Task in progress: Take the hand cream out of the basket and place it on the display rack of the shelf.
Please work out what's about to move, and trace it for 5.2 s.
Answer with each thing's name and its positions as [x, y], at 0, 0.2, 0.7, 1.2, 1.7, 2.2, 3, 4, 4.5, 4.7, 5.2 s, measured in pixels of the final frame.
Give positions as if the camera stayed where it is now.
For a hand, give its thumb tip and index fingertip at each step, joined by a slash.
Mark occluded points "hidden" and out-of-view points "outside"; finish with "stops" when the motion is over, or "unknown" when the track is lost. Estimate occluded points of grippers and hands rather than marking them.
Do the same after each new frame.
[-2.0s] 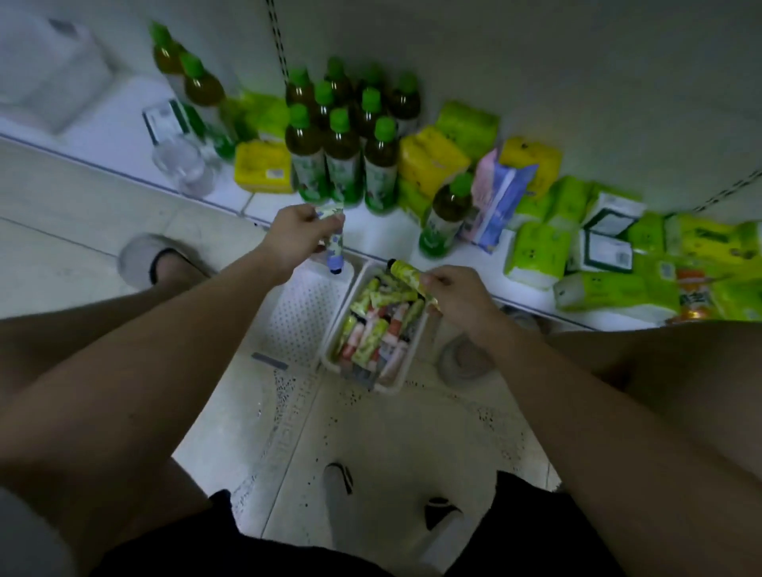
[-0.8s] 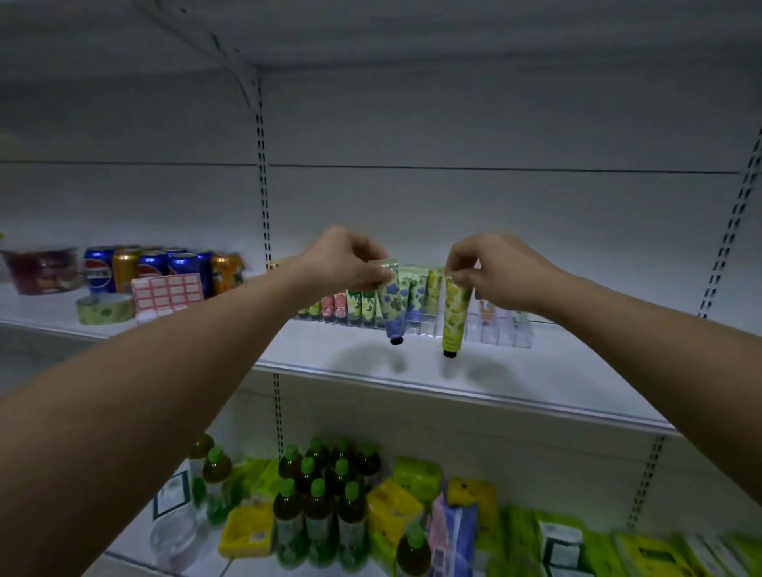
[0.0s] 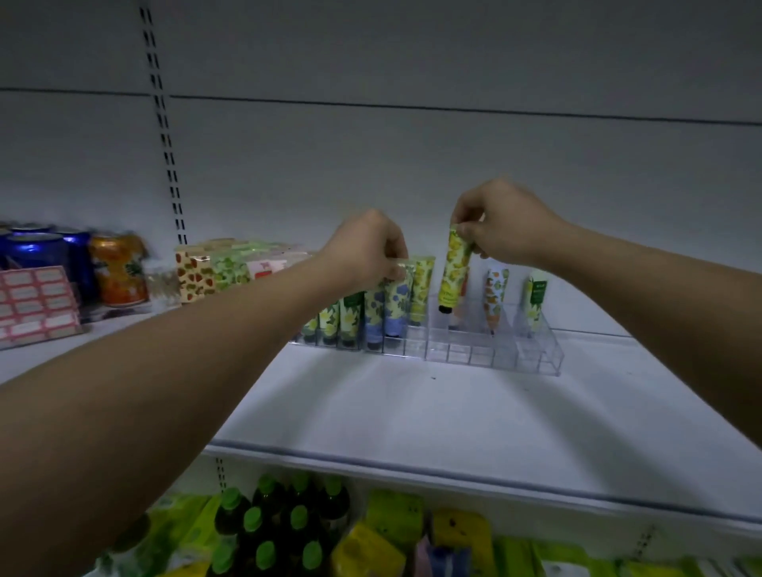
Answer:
yellow hand cream tube: [454, 270] [449, 257] [435, 272] [438, 273] [438, 290] stops
left hand: [403, 270]/[402, 260] [396, 276]/[402, 264] [415, 401]/[410, 369] [413, 401]/[407, 363] [415, 403]/[408, 364] [417, 403]/[407, 369] outside outside outside outside outside
right hand: [462, 219]/[455, 225] [455, 206]/[448, 214] [443, 224]/[434, 230] [449, 231]/[441, 234] [439, 253]/[433, 254] [466, 253]/[446, 234] outside outside outside outside outside

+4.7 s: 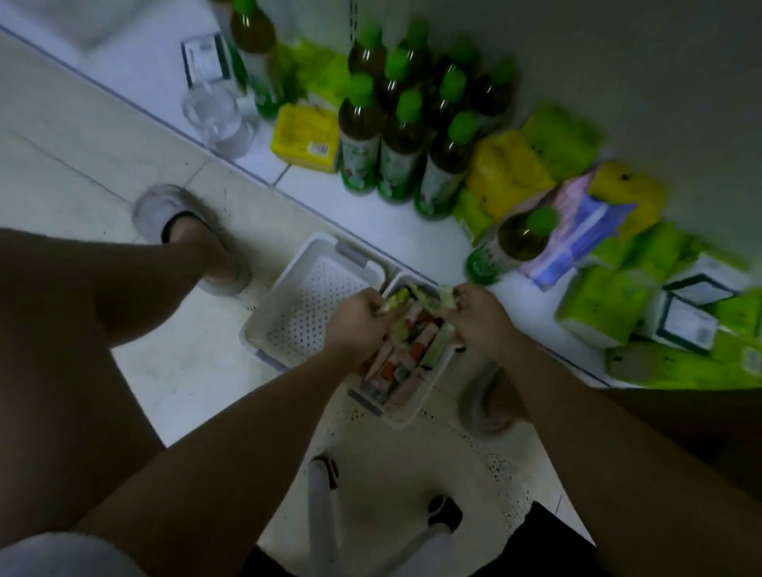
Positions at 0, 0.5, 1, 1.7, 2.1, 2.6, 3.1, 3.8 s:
yellow hand cream tube: [395, 302] [527, 124] hidden hidden hidden hidden hidden hidden
yellow hand cream tube: [431, 300] [598, 280] hidden hidden hidden hidden hidden hidden
left hand: [400, 306]/[386, 316] [599, 59]/[547, 88] unknown
right hand: [439, 309]/[447, 305] [549, 260]/[546, 247] unknown

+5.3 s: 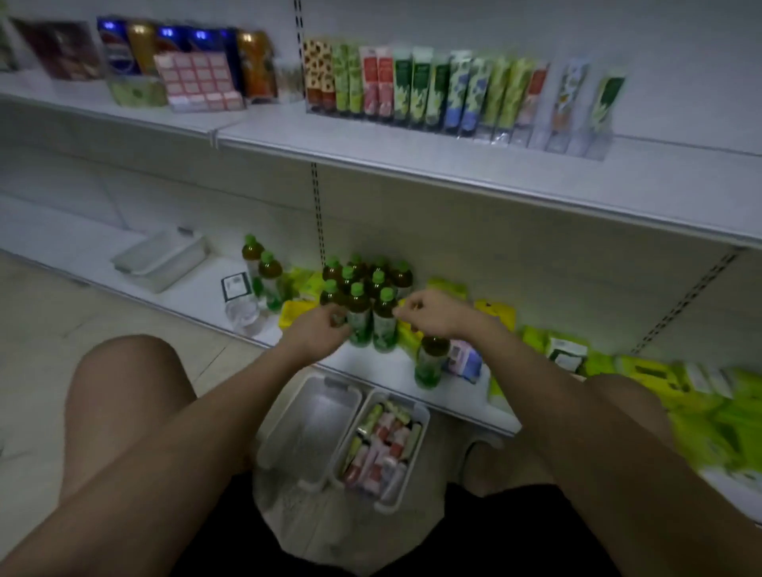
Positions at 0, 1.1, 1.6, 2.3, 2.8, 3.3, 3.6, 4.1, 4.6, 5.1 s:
yellow hand cream tube: hidden [354, 441] [360, 416] [369, 376] [393, 256] [467, 80] [503, 41] [506, 60] [497, 91] [509, 62]
yellow hand cream tube: hidden [370, 413] [370, 417] [410, 359] [459, 241] [541, 83] [558, 46] [534, 54] [533, 65] [526, 70]
left hand: [351, 327]/[346, 318] [351, 453]/[360, 447] unknown
right hand: [393, 310]/[411, 328] [365, 424]/[366, 425] [374, 417]/[373, 420] [414, 356]/[415, 353] [460, 217]/[463, 216] [559, 38]/[554, 32] [580, 2]/outside [558, 12]/[554, 10] [553, 25]/[548, 23] [545, 32]/[540, 31]

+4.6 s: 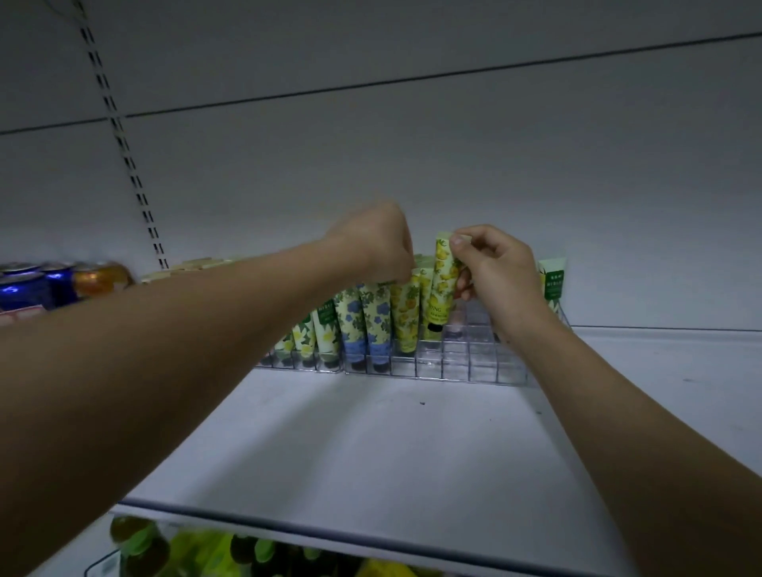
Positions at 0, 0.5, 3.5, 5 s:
yellow hand cream tube: [443, 283] [435, 295] hidden [394, 361]
yellow hand cream tube: hidden hidden outside [290, 444]
yellow hand cream tube: hidden hidden outside [430, 448]
left hand: [404, 270]/[406, 267] [422, 367]/[427, 354] outside [271, 348]/[280, 346]
right hand: [453, 238]/[446, 237] [445, 250]/[438, 252] outside [414, 356]/[430, 376]

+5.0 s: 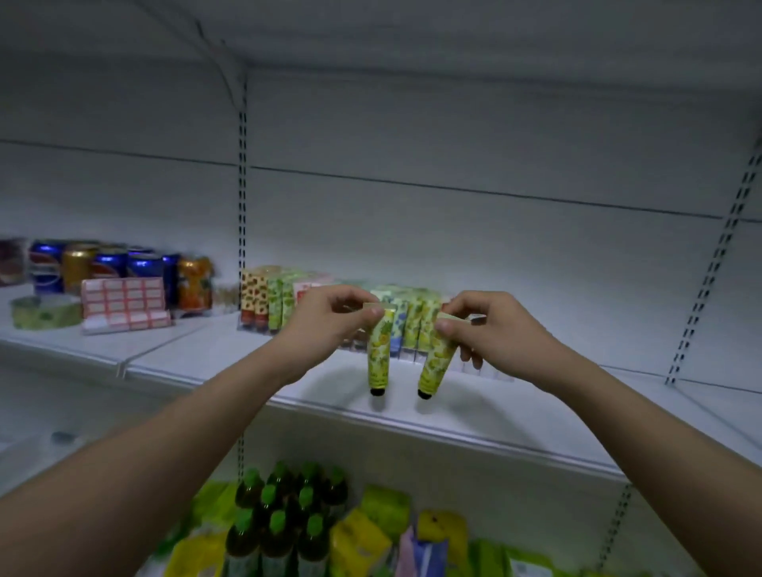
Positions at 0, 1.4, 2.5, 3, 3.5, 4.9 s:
yellow hand cream tube: [380, 352] [410, 327] hidden hidden hidden [413, 328]
yellow hand cream tube: [438, 357] [425, 332] hidden hidden hidden [430, 329]
left hand: [378, 311]/[381, 312] [403, 310]/[415, 286] outside unknown
right hand: [437, 321]/[441, 330] [434, 310]/[426, 299] outside unknown

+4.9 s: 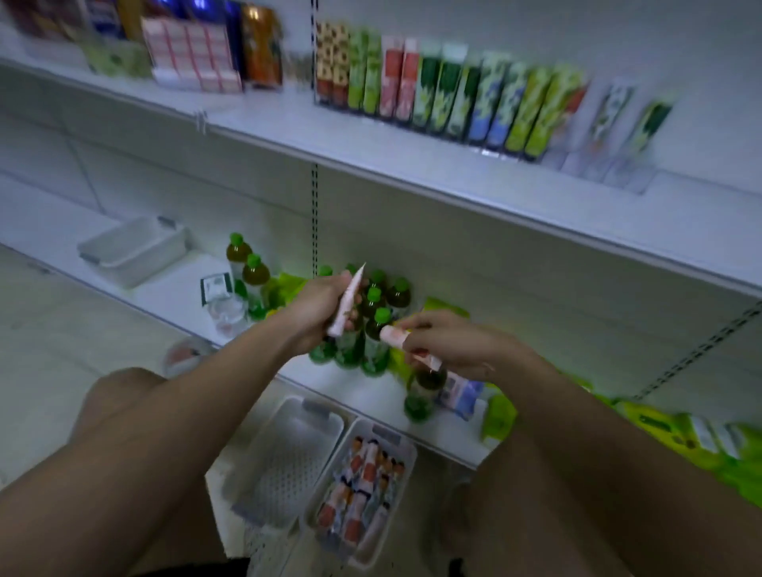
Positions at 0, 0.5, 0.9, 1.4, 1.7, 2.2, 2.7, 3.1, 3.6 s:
peach-pink hand cream tube: [348, 301] [446, 74] outside [624, 16] [598, 52] [584, 68] [577, 93] [575, 110] [571, 116]
peach-pink hand cream tube: [410, 346] [513, 165] [637, 67] [637, 54] [606, 82] [587, 115] stops
left hand: [350, 272]/[362, 290] [487, 36]/[478, 61] outside outside [608, 17]/[609, 18] [600, 32]/[598, 34] [587, 58]/[587, 52] [583, 77]/[587, 72] [596, 68]/[591, 63]
right hand: [404, 346]/[394, 342] [530, 130]/[525, 125] [650, 23]/[653, 8] [678, 6]/[661, 7] [633, 34]/[620, 35] [609, 68]/[599, 69] [636, 172]/[649, 179] [607, 187]/[629, 183] [613, 184]/[628, 191]

